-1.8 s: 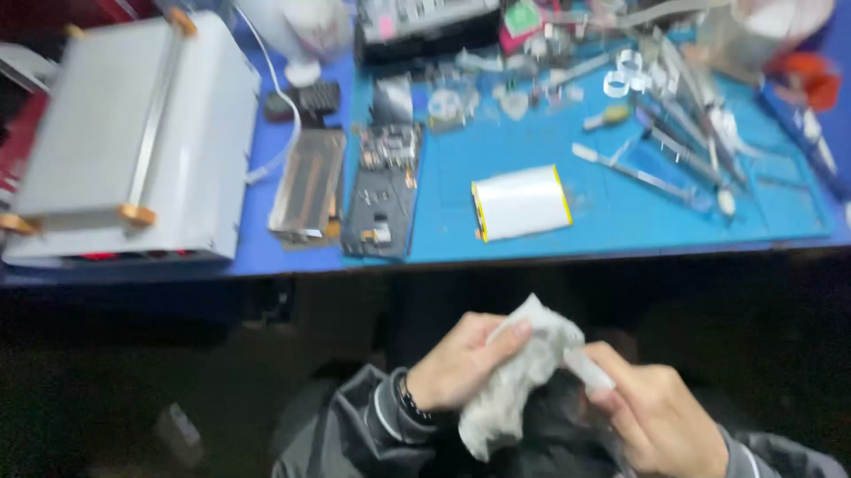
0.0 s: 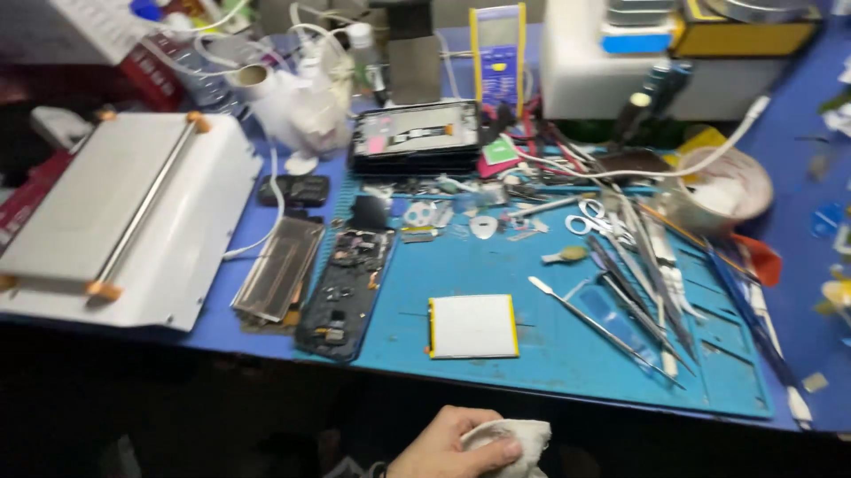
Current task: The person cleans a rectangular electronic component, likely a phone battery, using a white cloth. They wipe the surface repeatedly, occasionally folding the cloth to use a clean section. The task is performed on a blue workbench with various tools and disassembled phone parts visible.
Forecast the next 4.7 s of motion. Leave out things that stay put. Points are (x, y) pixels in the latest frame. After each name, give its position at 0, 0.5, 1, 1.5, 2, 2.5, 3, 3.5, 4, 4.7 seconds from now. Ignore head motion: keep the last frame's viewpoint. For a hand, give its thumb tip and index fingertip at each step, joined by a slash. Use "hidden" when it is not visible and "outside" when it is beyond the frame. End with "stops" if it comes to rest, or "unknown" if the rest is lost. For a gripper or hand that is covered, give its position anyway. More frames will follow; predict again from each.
white cleaning cloth: (516, 446) (472, 461) (432, 457) (441, 447) (447, 428) (508, 466) (585, 352) (538, 354) (506, 338) (514, 341)
white phone battery with yellow edges: (472, 327) (472, 327) (472, 327) (472, 327) (472, 327) (472, 327) (472, 320) (455, 322) stops
left hand: (510, 451)/(511, 452) (467, 468)/(473, 463) (406, 463)/(414, 456) (416, 437)/(413, 421) (421, 467)/(438, 380) outside/(475, 451) (481, 347)/(461, 277) (479, 377)/(459, 294) (460, 358)/(471, 334) (452, 359)/(467, 333)

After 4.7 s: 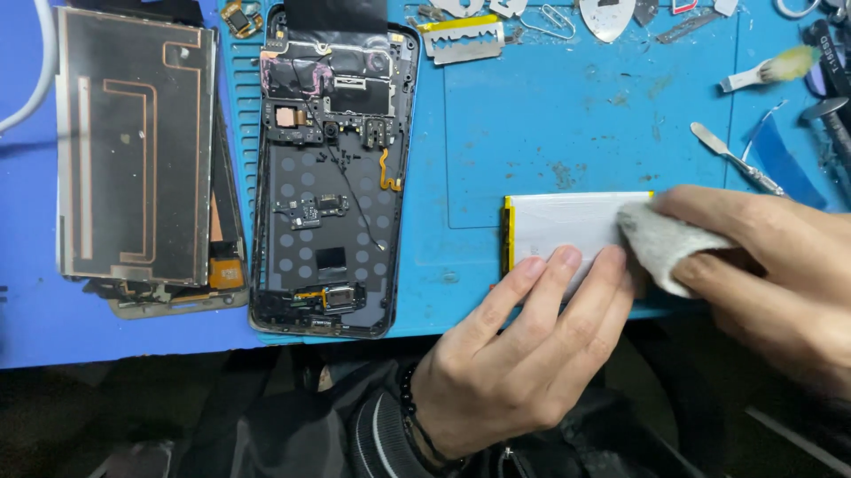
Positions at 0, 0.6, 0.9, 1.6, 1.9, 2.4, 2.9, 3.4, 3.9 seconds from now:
white cleaning cloth: (662, 244) (676, 239) (682, 244) (648, 239) (671, 238) (646, 238) (637, 231) (617, 234) (611, 236)
white phone battery with yellow edges: (580, 242) (574, 243) (576, 242) (576, 244) (576, 244) (574, 244) (572, 243) (565, 242) (558, 242)
right hand: (697, 279)/(670, 255) (687, 275)/(663, 242) (692, 274)/(668, 223) (696, 274)/(667, 250) (704, 278)/(672, 252) (692, 283)/(665, 251) (679, 266)/(644, 235) (661, 276)/(639, 238) (657, 280)/(626, 244)

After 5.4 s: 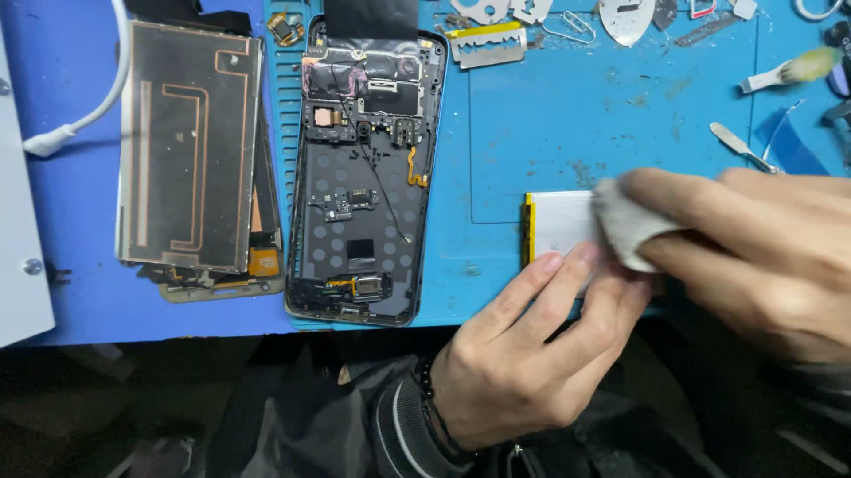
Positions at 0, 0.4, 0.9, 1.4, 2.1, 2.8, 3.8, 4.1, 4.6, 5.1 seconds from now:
white cleaning cloth: (628, 223) (571, 237) (580, 237) (620, 248) (568, 227) (574, 213) (566, 230) (568, 217) (594, 224) (598, 224)
white phone battery with yellow edges: (582, 234) (537, 241) (544, 239) (575, 236) (537, 240) (540, 234) (606, 193) (543, 240) (554, 228) (558, 231)
left hand: (616, 310)/(645, 272) (605, 330)/(627, 292) (606, 333)/(625, 298) (605, 331)/(627, 288) (610, 313)/(608, 314) stops
right hand: (672, 264)/(634, 233) (637, 281)/(592, 239) (622, 267)/(585, 232) (651, 286)/(613, 246) (628, 265)/(588, 231) (631, 264)/(586, 228) (620, 254)/(586, 222) (617, 258)/(573, 223) (631, 265)/(582, 228) (632, 266)/(602, 236)

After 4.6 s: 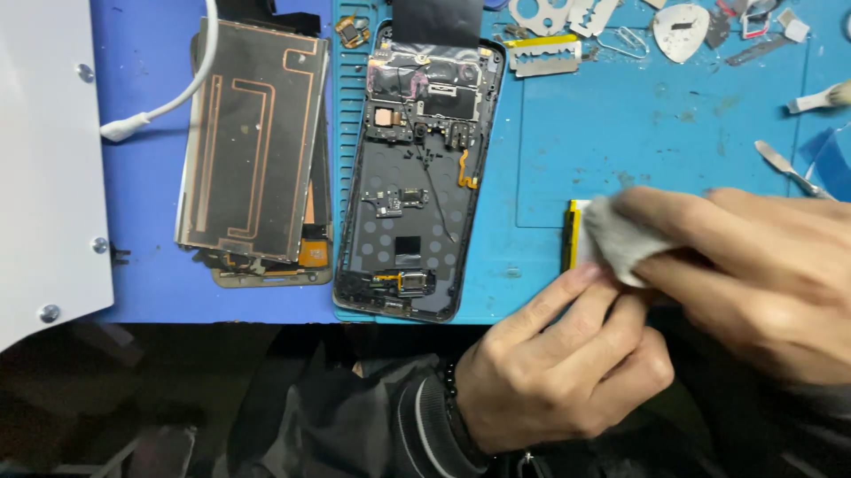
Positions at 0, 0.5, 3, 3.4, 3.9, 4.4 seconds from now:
white cleaning cloth: (622, 239) (626, 239) (625, 234) (596, 223) (606, 240) (696, 221)
white phone battery with yellow edges: (585, 240) (589, 243) (582, 224) (567, 229) (579, 233) (649, 243)
left hand: (642, 327)/(642, 329) (643, 327)/(641, 330) (621, 280)/(644, 267) (635, 308)/(646, 279) (634, 314)/(671, 294) (669, 341)/(669, 330)
right hand: (657, 280)/(610, 241) (658, 281)/(629, 251) (657, 268)/(641, 258) (658, 258)/(637, 229) (654, 270)/(641, 248) (727, 262)/(700, 231)

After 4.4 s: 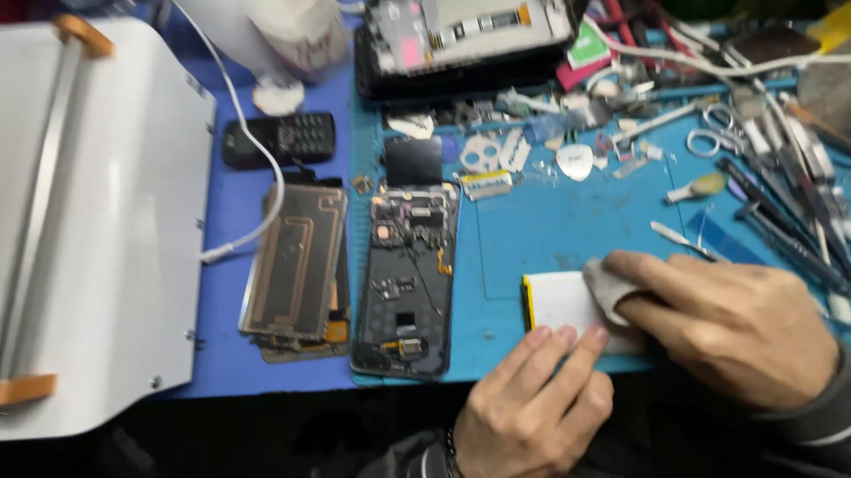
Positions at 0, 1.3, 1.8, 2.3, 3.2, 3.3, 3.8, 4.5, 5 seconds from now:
white cleaning cloth: (609, 291) (646, 306) (576, 302) (662, 316) (648, 297) (604, 307) (603, 305) (648, 305) (613, 301)
white phone battery with yellow edges: (572, 308) (581, 315) (552, 312) (582, 317) (587, 316) (569, 316) (567, 312) (583, 316) (577, 316)
right hand: (637, 318)/(613, 297) (686, 342)/(648, 324) (618, 315)/(611, 314) (703, 354)/(662, 330) (690, 333)/(646, 314) (673, 341)/(628, 318) (642, 335)/(627, 319) (682, 341)/(646, 320) (661, 332)/(629, 314)

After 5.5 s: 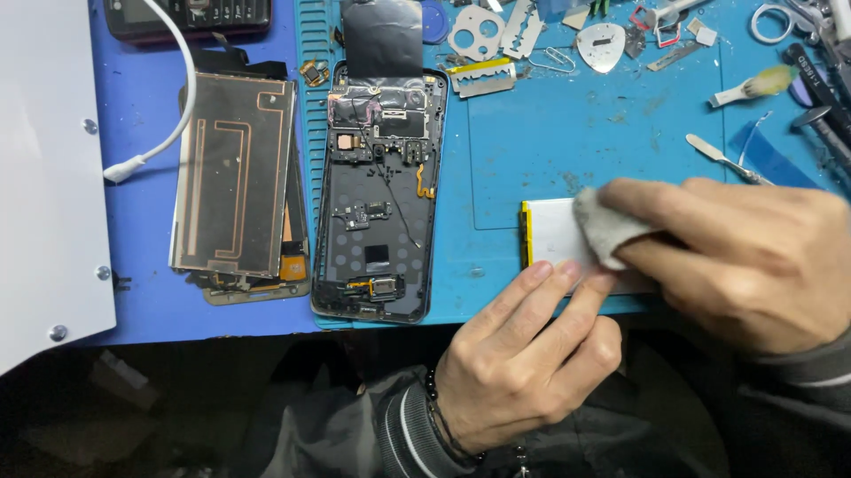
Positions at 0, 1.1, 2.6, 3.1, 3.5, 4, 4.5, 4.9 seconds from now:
white cleaning cloth: (608, 227) (630, 248) (559, 229) (624, 229) (624, 238) (671, 234) (559, 236) (561, 237)
white phone battery with yellow edges: (569, 242) (575, 242) (534, 241) (579, 241) (579, 244) (605, 253) (535, 240) (540, 243)
left hand: (606, 327)/(600, 324) (603, 325)/(596, 325) (607, 324)/(604, 319) (609, 325)/(604, 325) (612, 330)/(608, 328) (617, 332)/(612, 331) (601, 309)/(626, 290) (604, 305)/(631, 299)
right hand: (655, 257)/(627, 241) (675, 284)/(628, 253) (613, 259)/(588, 234) (686, 266)/(644, 241) (680, 271)/(640, 247) (722, 283)/(669, 248) (611, 269)/(586, 230) (618, 268)/(591, 235)

